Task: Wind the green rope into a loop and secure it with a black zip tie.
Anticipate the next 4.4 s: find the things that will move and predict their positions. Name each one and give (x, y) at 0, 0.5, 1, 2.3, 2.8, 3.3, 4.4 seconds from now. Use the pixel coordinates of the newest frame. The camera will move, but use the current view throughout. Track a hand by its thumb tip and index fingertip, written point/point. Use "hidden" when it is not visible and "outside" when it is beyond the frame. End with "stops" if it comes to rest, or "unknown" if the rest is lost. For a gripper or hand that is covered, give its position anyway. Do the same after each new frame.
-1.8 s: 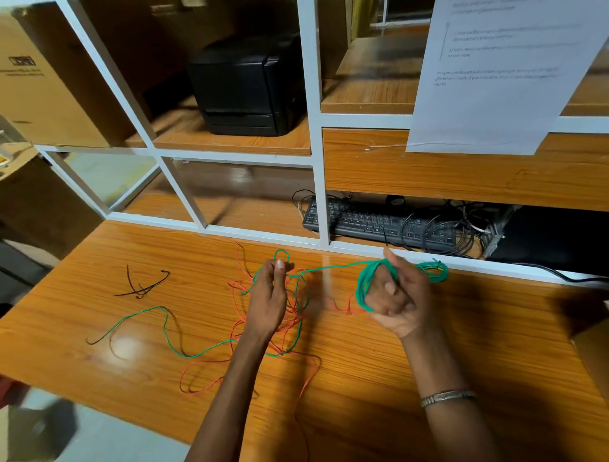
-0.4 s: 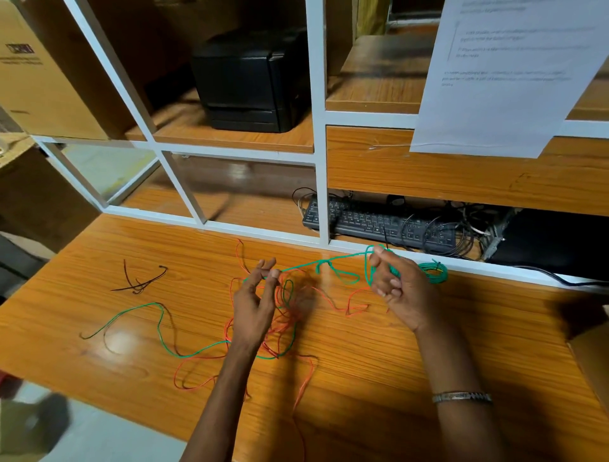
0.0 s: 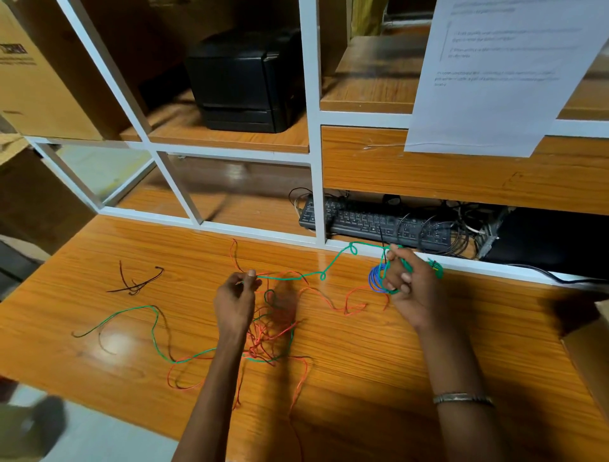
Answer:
long green rope: (384, 262) (348, 264) (368, 258) (341, 296) (378, 261) (330, 309) (329, 273)
left hand: (253, 269)/(258, 282) (314, 258)/(306, 248) (295, 262)/(300, 265) (255, 265)/(262, 275) (314, 300)/(314, 306) (292, 268)/(291, 280) (297, 256)/(298, 268)
right hand: (391, 249)/(388, 257) (336, 258)/(323, 274) (351, 254)/(343, 270) (342, 258)/(347, 314) (362, 255)/(359, 248) (307, 294)/(324, 333) (308, 287)/(310, 289)

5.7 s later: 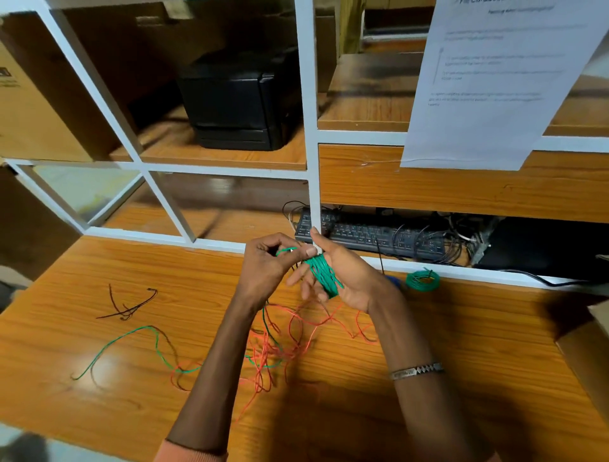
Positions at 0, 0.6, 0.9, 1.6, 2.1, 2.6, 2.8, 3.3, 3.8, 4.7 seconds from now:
long green rope: (322, 272) (325, 194) (320, 213) (326, 242) (343, 241) (341, 233) (348, 236) (328, 295) (358, 233) (359, 235)
tangled red rope: (281, 343) (256, 317) (255, 317) (260, 318) (276, 323) (294, 344) stops
left hand: (311, 251)/(302, 257) (274, 227)/(266, 250) (271, 239)/(263, 247) (248, 241)/(251, 241) (248, 258)/(246, 257) (284, 237)/(282, 261) (292, 235)/(308, 252) (281, 231)/(284, 232) (306, 284)/(311, 281) (300, 267)/(306, 287)
right hand: (311, 227)/(289, 281) (344, 166)/(318, 155) (295, 214)/(297, 221) (305, 225)/(303, 245) (326, 224)/(321, 244) (325, 212)/(317, 235) (332, 220)/(323, 241) (306, 257)/(308, 316) (383, 204)/(343, 202) (387, 205)/(371, 231)

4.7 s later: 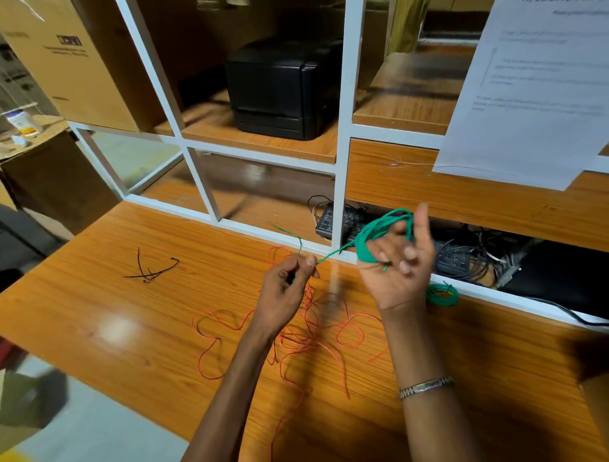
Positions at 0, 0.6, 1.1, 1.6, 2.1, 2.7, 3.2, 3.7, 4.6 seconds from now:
long green rope: (377, 232) (347, 285) (391, 233) (362, 261) (356, 259) (398, 237) (344, 286) (378, 237) (324, 293)
left hand: (313, 256)/(316, 277) (340, 262)/(329, 259) (321, 252)/(328, 272) (352, 268)/(346, 268) (310, 233)/(314, 275) (371, 269)/(361, 278) (334, 249)/(316, 246) (328, 263)/(331, 277) (336, 305)/(337, 267)
right hand: (411, 207)/(389, 229) (343, 236)/(318, 292) (434, 211)/(389, 218) (365, 223)/(334, 253) (368, 235)/(353, 268) (407, 206)/(392, 201) (338, 243)/(311, 297) (402, 214)/(359, 204) (318, 241)/(292, 293)

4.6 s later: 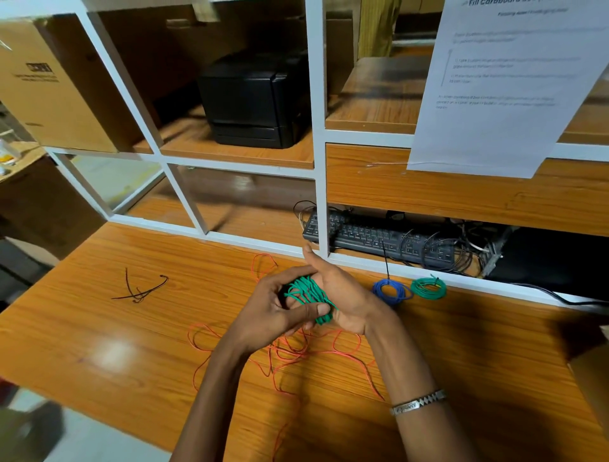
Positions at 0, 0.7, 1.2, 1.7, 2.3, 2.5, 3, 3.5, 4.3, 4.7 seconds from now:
long green rope: (309, 297) (307, 278) (305, 296) (309, 292) (296, 282) (286, 281) (270, 292) (248, 315) (140, 316) (124, 315)
left hand: (322, 308)/(320, 270) (324, 285)/(322, 257) (310, 300)/(310, 275) (313, 290)/(309, 267) (299, 279)/(295, 263) (285, 276)/(283, 266) (266, 275)/(267, 273) (242, 304)/(249, 290) (128, 302)/(147, 304) (113, 301)/(119, 317)
right hand: (299, 246)/(278, 300) (292, 236)/(290, 264) (304, 279)/(272, 292) (303, 267)/(288, 280) (312, 253)/(305, 257) (283, 292)/(288, 255) (277, 286)/(274, 263) (253, 308)/(245, 297) (142, 312)/(140, 286) (133, 305)/(134, 296)

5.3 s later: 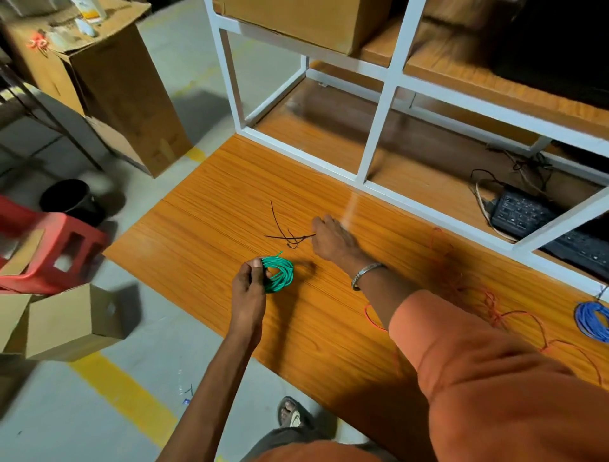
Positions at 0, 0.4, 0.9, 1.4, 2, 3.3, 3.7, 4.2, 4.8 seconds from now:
long green rope: (276, 273) (284, 266) (399, 249) (538, 281) outside outside outside outside outside
black zip tie: (289, 237) (303, 216) (456, 245) (576, 320) outside outside outside outside outside
left hand: (258, 260)/(272, 269) (267, 253)/(277, 255) (389, 230)/(395, 234) (529, 260)/(534, 259) outside outside outside outside outside
right hand: (316, 236)/(317, 228) (328, 232)/(324, 231) (473, 273)/(474, 280) (606, 347)/(602, 367) outside outside outside outside outside

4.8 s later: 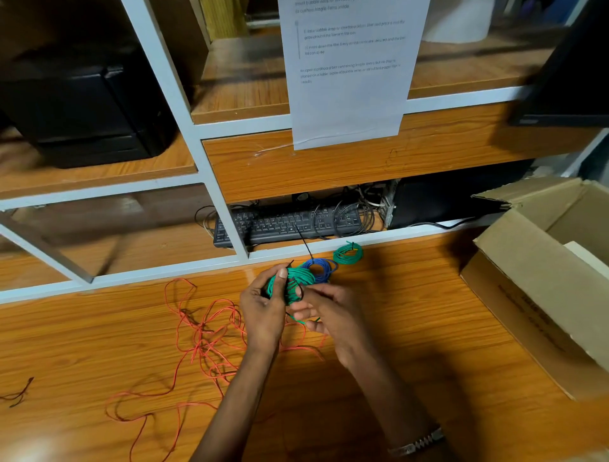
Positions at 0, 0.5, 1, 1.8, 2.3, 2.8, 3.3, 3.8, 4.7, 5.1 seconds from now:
long green rope: (293, 284) (283, 274) (305, 289) (297, 294) (285, 284) (300, 292) (299, 291) (299, 299) (284, 310) (273, 301)
black zip tie: (288, 282) (272, 277) (299, 290) (295, 293) (288, 302) (309, 276) (309, 275) (306, 278) (294, 259) (287, 249)
left hand: (283, 271)/(288, 265) (268, 263)/(271, 259) (294, 273)/(298, 267) (287, 276)/(292, 275) (274, 267)/(280, 266) (293, 276)/(298, 271) (292, 274)/(297, 268) (295, 282)/(303, 273) (273, 287)/(281, 283) (263, 278)/(269, 274)
right hand: (302, 288)/(296, 290) (301, 304)/(311, 302) (327, 279)/(329, 271) (307, 294)/(300, 269) (296, 295)/(298, 284) (321, 274)/(335, 266) (315, 272)/(335, 271) (311, 278)/(313, 270) (314, 228)/(317, 225) (306, 221)/(308, 217)

